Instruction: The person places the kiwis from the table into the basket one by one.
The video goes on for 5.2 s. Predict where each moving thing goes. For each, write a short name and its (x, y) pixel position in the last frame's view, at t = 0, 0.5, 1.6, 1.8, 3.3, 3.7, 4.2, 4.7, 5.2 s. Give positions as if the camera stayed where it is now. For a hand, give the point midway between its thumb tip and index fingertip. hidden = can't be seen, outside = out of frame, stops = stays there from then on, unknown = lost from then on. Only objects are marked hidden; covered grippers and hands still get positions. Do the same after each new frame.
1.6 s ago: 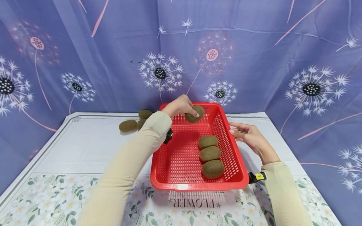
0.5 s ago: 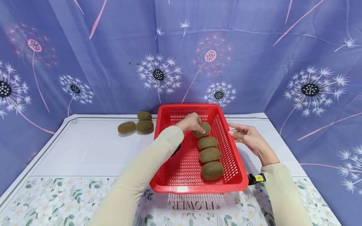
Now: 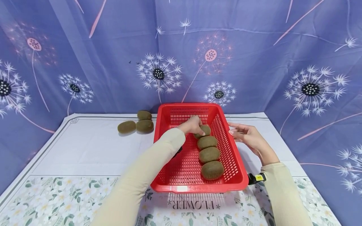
left hand: (205, 133) (207, 132) (205, 121) (204, 118) (137, 107) (131, 116) (129, 122) (128, 126) (127, 125)

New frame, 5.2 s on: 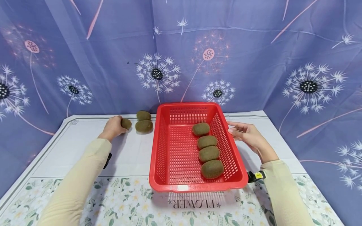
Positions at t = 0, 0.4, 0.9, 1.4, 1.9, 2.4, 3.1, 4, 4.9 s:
brown kiwi: (124, 125) (123, 123) (131, 117) (147, 110) (168, 121) (179, 150) (179, 170) (179, 177) (180, 177)
left hand: (126, 126) (125, 123) (133, 116) (150, 110) (171, 122) (183, 151) (180, 171) (185, 166) (158, 116)

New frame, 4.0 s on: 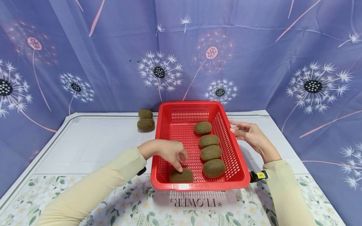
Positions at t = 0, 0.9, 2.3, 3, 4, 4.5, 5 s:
brown kiwi: (146, 124) (146, 124) (146, 125) (146, 123) (159, 114) (181, 136) (183, 151)
left hand: (186, 165) (160, 115) (148, 125) (148, 123) (160, 116) (182, 137) (185, 152)

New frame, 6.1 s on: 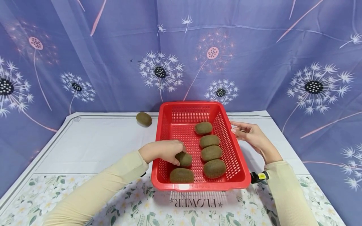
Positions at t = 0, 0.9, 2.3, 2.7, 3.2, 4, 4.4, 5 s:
brown kiwi: (144, 119) (144, 119) (145, 119) (145, 119) (147, 118) (147, 110) (154, 106) (178, 122)
left hand: (183, 162) (185, 141) (141, 114) (144, 116) (147, 117) (148, 108) (155, 105) (180, 121)

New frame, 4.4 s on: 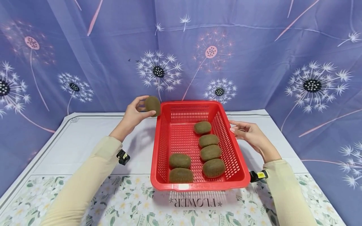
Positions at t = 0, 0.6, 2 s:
brown kiwi: (153, 106) (176, 122) (181, 144)
left hand: (154, 104) (179, 120) (185, 144)

